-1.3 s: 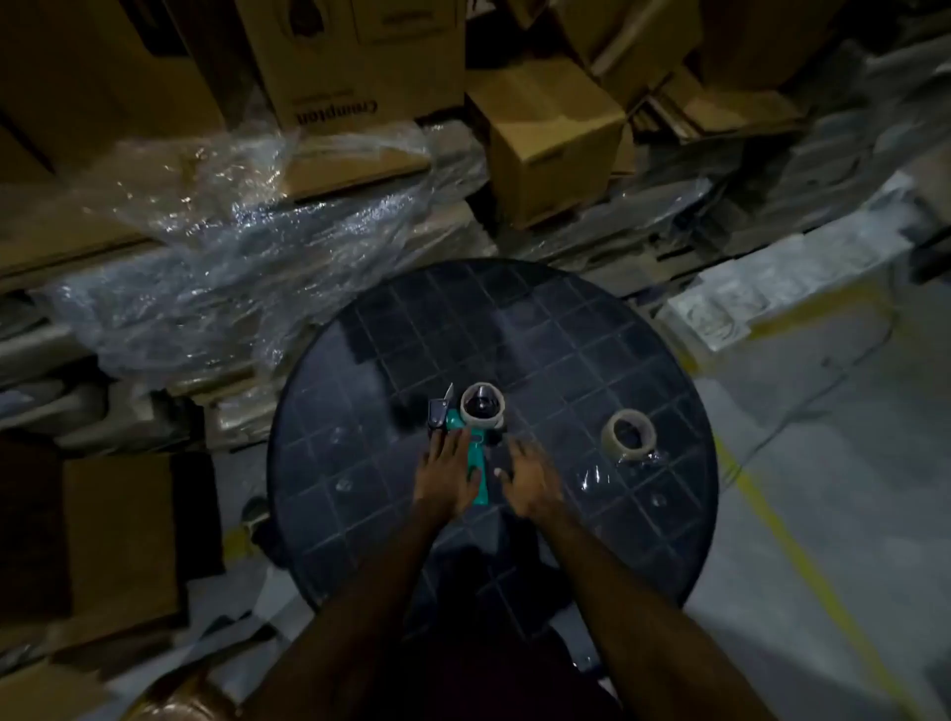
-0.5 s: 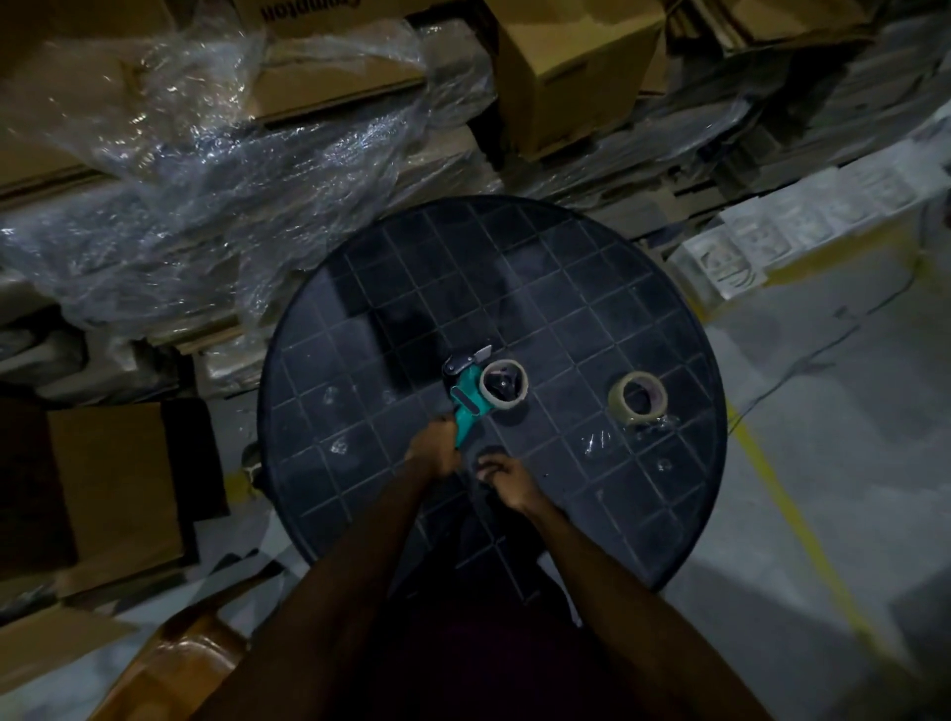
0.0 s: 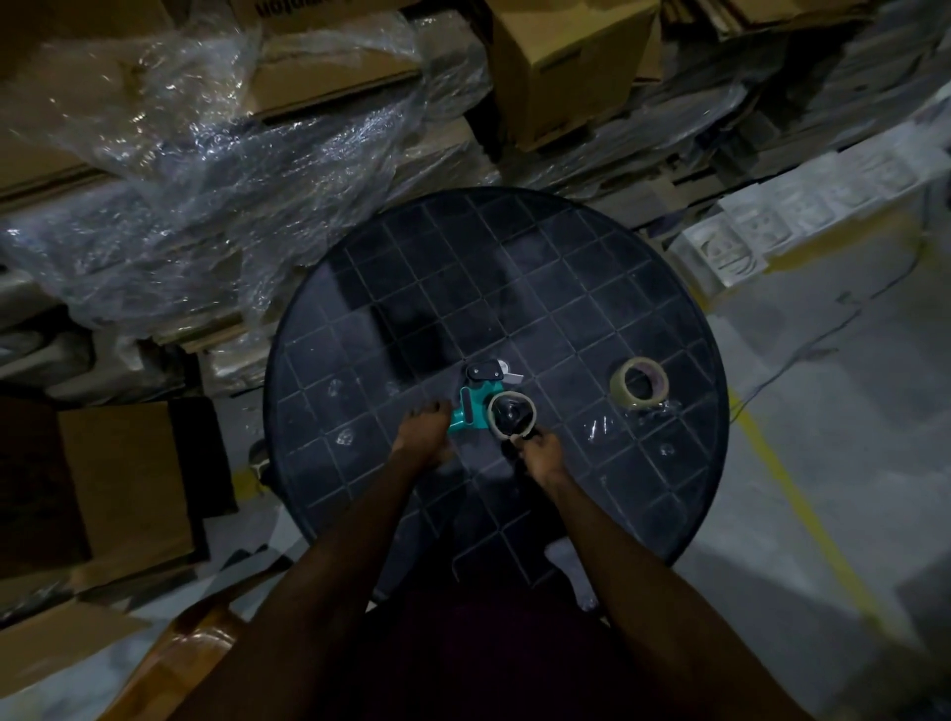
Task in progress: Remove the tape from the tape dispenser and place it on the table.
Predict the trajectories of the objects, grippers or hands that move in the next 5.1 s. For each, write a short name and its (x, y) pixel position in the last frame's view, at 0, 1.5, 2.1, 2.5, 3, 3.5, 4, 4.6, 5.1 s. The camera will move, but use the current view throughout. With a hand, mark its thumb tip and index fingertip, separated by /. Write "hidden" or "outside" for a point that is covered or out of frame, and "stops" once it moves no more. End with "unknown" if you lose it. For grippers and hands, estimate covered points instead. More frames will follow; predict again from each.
nearly empty tape roll: (511, 415) (514, 415) (514, 412) (517, 413) (516, 413) (515, 412) (493, 397) (337, 437) (312, 427)
left hand: (446, 442)/(447, 404) (507, 407)/(494, 410) (511, 411)/(497, 413) (514, 405)/(502, 405) (520, 405)/(506, 411) (504, 405)/(501, 407) (475, 398)/(471, 397) (317, 450)/(314, 453) (291, 441)/(290, 438)
right hand: (513, 442)/(514, 434) (516, 411)/(522, 414) (516, 406)/(522, 402) (521, 418)/(519, 401) (522, 411)/(522, 399) (519, 414)/(521, 400) (499, 398)/(496, 385) (353, 441)/(349, 430) (316, 432)/(312, 425)

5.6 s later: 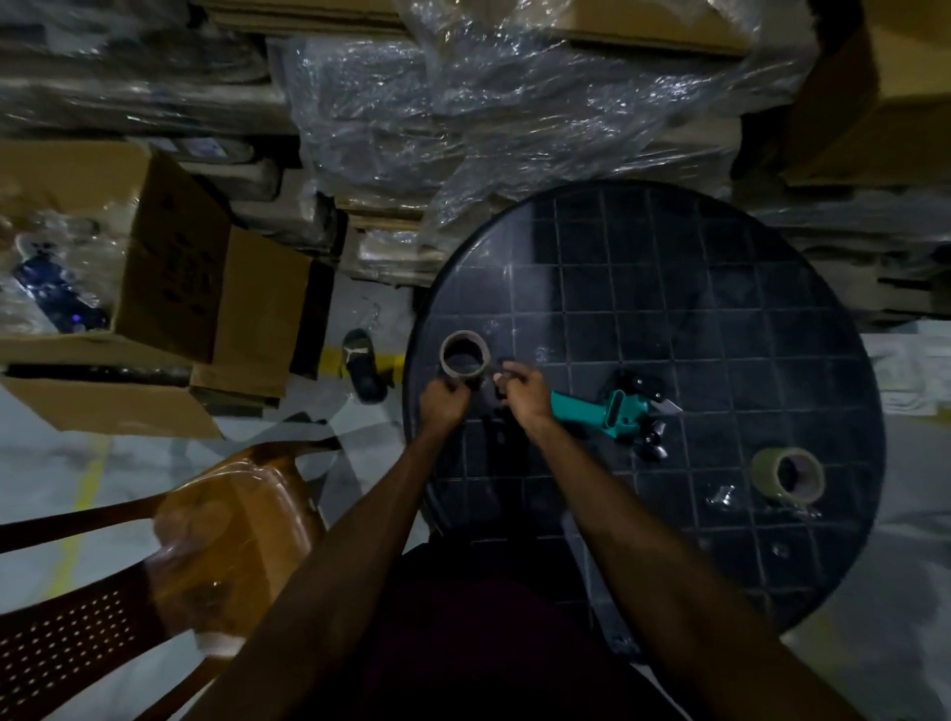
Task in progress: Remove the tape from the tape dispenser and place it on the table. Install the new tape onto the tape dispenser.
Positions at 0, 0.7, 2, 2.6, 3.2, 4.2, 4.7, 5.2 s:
teal tape dispenser: (620, 416) (620, 416) (620, 416) (620, 416) (620, 416) (620, 416) (638, 403) (640, 403)
full yellowish tape roll: (788, 476) (788, 476) (712, 483) (645, 441) (650, 433) (648, 437) stops
left hand: (464, 386)/(462, 401) (676, 494)/(672, 483) (731, 483)/(705, 480) (648, 438)/(636, 432) (648, 423)/(646, 420) (644, 432)/(641, 423) (648, 434)/(650, 423) (657, 443)/(648, 426)
right hand: (494, 380)/(498, 370) (687, 486)/(689, 479) (759, 513)/(777, 499) (680, 465)/(678, 457) (695, 444)/(690, 445) (682, 445)/(685, 441) (675, 446)/(682, 436) (677, 445)/(680, 451)

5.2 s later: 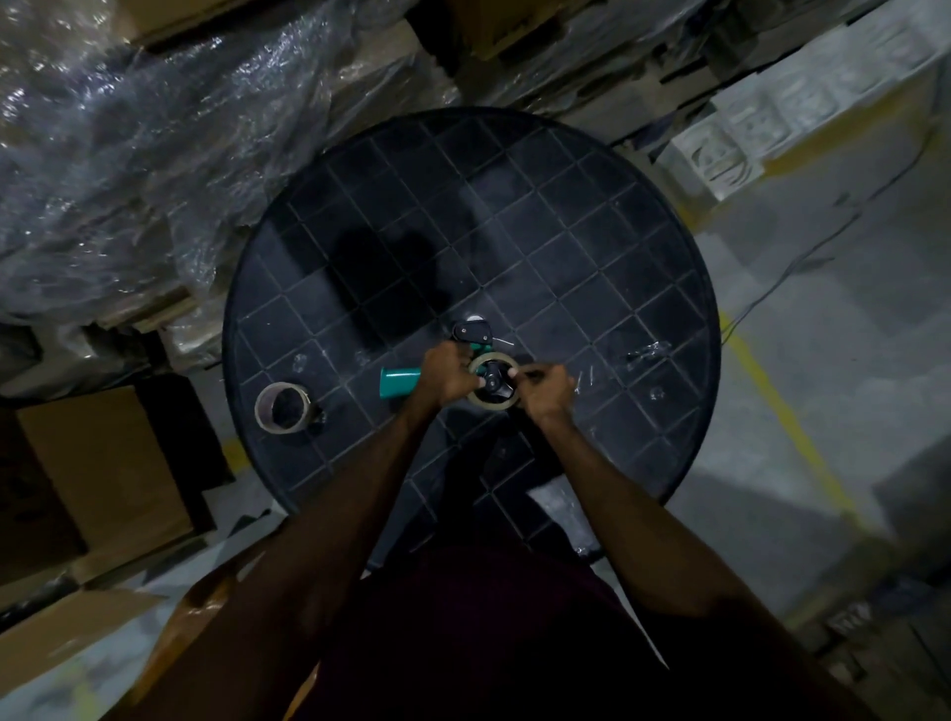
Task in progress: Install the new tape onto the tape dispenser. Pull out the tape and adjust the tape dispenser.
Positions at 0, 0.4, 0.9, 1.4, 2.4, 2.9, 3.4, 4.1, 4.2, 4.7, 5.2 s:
teal tape dispenser: (459, 354) (458, 358) (462, 356) (462, 358) (460, 359) (459, 380) (468, 420) (478, 422) (475, 425) (465, 435) (469, 441)
full yellowish tape roll: (493, 381) (495, 380) (494, 381) (495, 386) (494, 386) (492, 392) (511, 405) (488, 392) (483, 392) (468, 397) (468, 401)
left hand: (484, 386)/(474, 372) (474, 381)/(474, 368) (477, 377)/(475, 367) (471, 372)/(468, 361) (474, 396)/(476, 361) (443, 415)/(434, 389) (490, 467)/(465, 454) (461, 425)/(450, 384) (458, 429)/(452, 386) (447, 422)/(419, 389) (443, 428)/(424, 403)
right hand: (509, 372)/(516, 374) (509, 382)/(515, 383) (506, 385)/(510, 387) (515, 403)/(520, 398) (506, 391)/(514, 392) (505, 426)/(510, 418) (462, 423)/(502, 389) (483, 463)/(488, 405) (478, 462)/(483, 404) (463, 466)/(477, 402) (468, 472)/(473, 407)

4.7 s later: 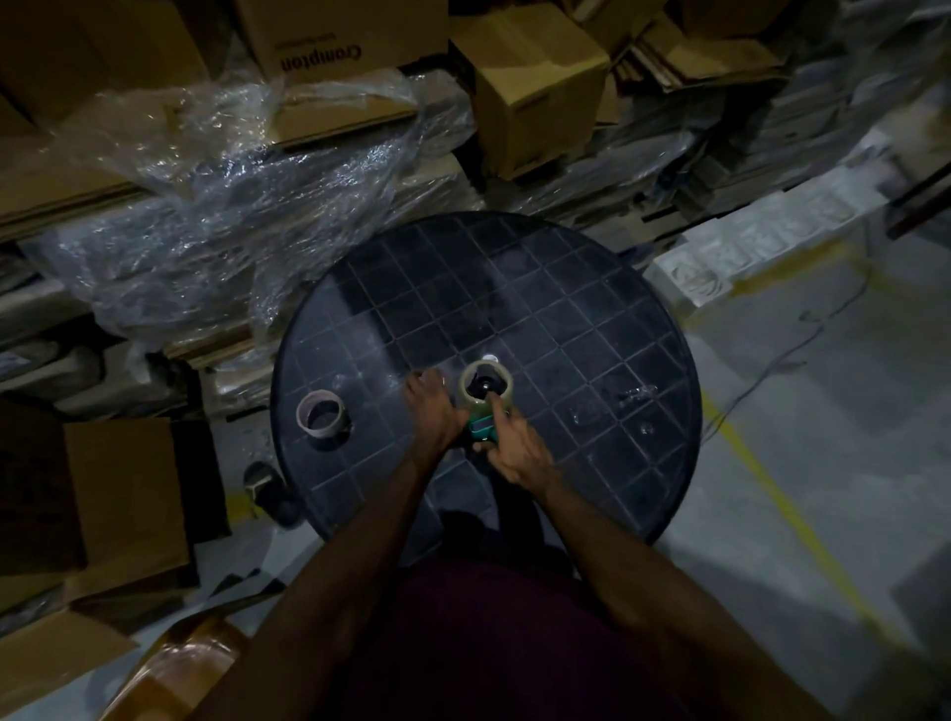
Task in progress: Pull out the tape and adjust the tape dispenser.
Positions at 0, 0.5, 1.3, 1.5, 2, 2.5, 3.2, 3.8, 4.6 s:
teal tape dispenser: (480, 425) (483, 431) (485, 431) (488, 435) (490, 438) (492, 435) (503, 437) stops
full yellowish tape roll: (486, 385) (486, 389) (488, 387) (486, 393) (484, 405) (487, 406) (510, 413) hidden hidden
left hand: (466, 410)/(443, 387) (462, 417)/(447, 399) (463, 397)/(458, 413) (470, 411)/(457, 423) (471, 430)/(449, 420) (489, 441)/(460, 422) (472, 442)/(456, 422) (467, 397)/(461, 407) (473, 400)/(464, 409)
right hand: (478, 444)/(493, 392) (481, 452)/(489, 396) (486, 456)/(494, 396) (482, 459)/(505, 394) (480, 446)/(511, 447) (493, 448)/(512, 440) (495, 440)/(523, 447) (496, 425)/(515, 447) (493, 422)/(508, 457)

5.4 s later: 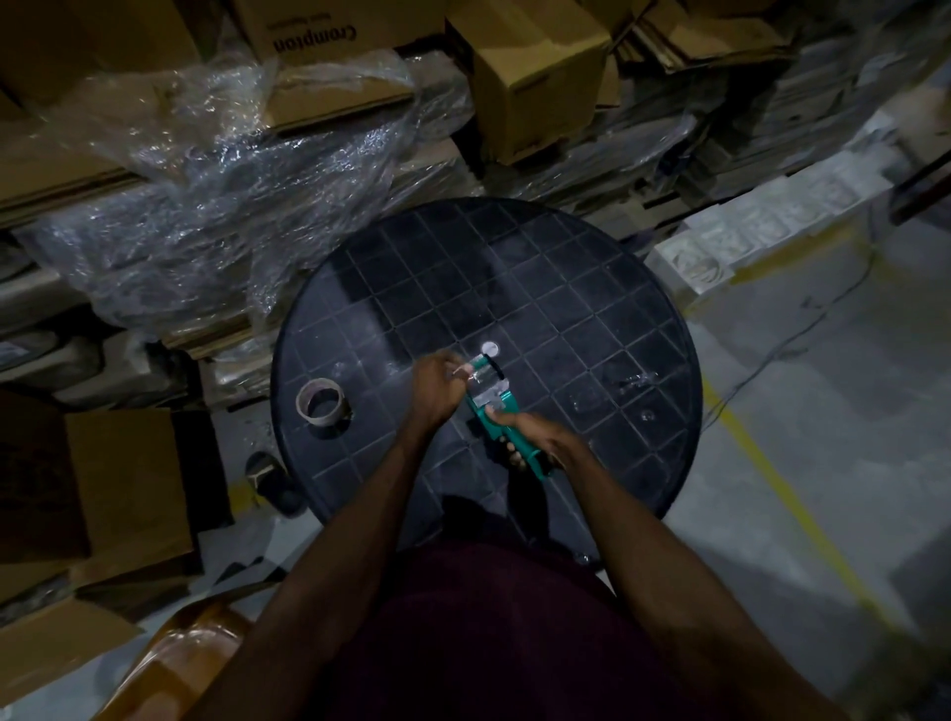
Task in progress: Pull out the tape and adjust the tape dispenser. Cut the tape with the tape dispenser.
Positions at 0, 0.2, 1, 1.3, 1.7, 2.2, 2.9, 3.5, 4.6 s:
teal tape dispenser: (495, 403) (500, 389) (491, 349) (488, 360) (485, 347) (523, 381) (517, 385) (467, 366) (497, 389)
full yellowish tape roll: hidden hidden (456, 329) (458, 333) (455, 314) (512, 340) (507, 339) (442, 330) (474, 346)
left hand: (466, 369)/(463, 373) (441, 369)/(443, 389) (505, 372)/(518, 380) (503, 380)/(504, 390) (486, 388)/(489, 384) (507, 418)/(505, 415) (498, 420)/(497, 418) (468, 417)/(458, 418) (478, 435)/(474, 431)
right hand: (486, 411)/(491, 438) (497, 433)/(500, 436) (496, 389)/(489, 398) (493, 399)/(494, 395) (537, 374)/(518, 399) (548, 400)/(548, 405) (571, 391)/(569, 392) (557, 359)/(555, 367) (541, 402)/(544, 416)

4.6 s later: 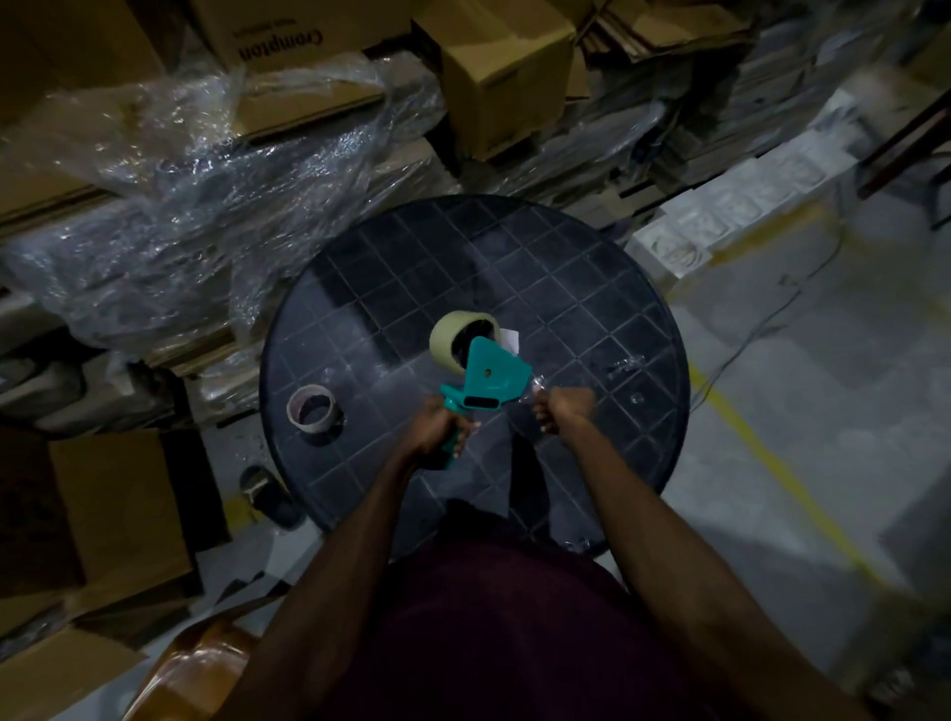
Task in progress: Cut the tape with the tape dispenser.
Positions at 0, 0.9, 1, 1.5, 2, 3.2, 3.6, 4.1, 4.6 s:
teal tape dispenser: (487, 381) (597, 366) (601, 366) (588, 376) (594, 371) (584, 372) (588, 347) (580, 382) (613, 351)
full yellowish tape roll: (462, 340) (597, 333) (601, 335) (608, 353) (617, 349) (598, 342) (583, 313) (600, 357) (639, 322)
left hand: (472, 428)/(468, 424) (560, 384)/(567, 382) (568, 387)/(571, 380) (581, 391)/(570, 390) (584, 385)/(571, 383) (561, 382)/(549, 378) (562, 363)/(555, 364) (561, 395)/(546, 387) (589, 363)/(576, 348)
right hand: (532, 392)/(536, 405) (641, 359)/(643, 365) (640, 361)/(643, 364) (636, 372)/(630, 371) (634, 387)/(628, 369) (625, 390)/(624, 366) (614, 407)/(608, 368) (605, 406)/(606, 393) (616, 402)/(615, 391)

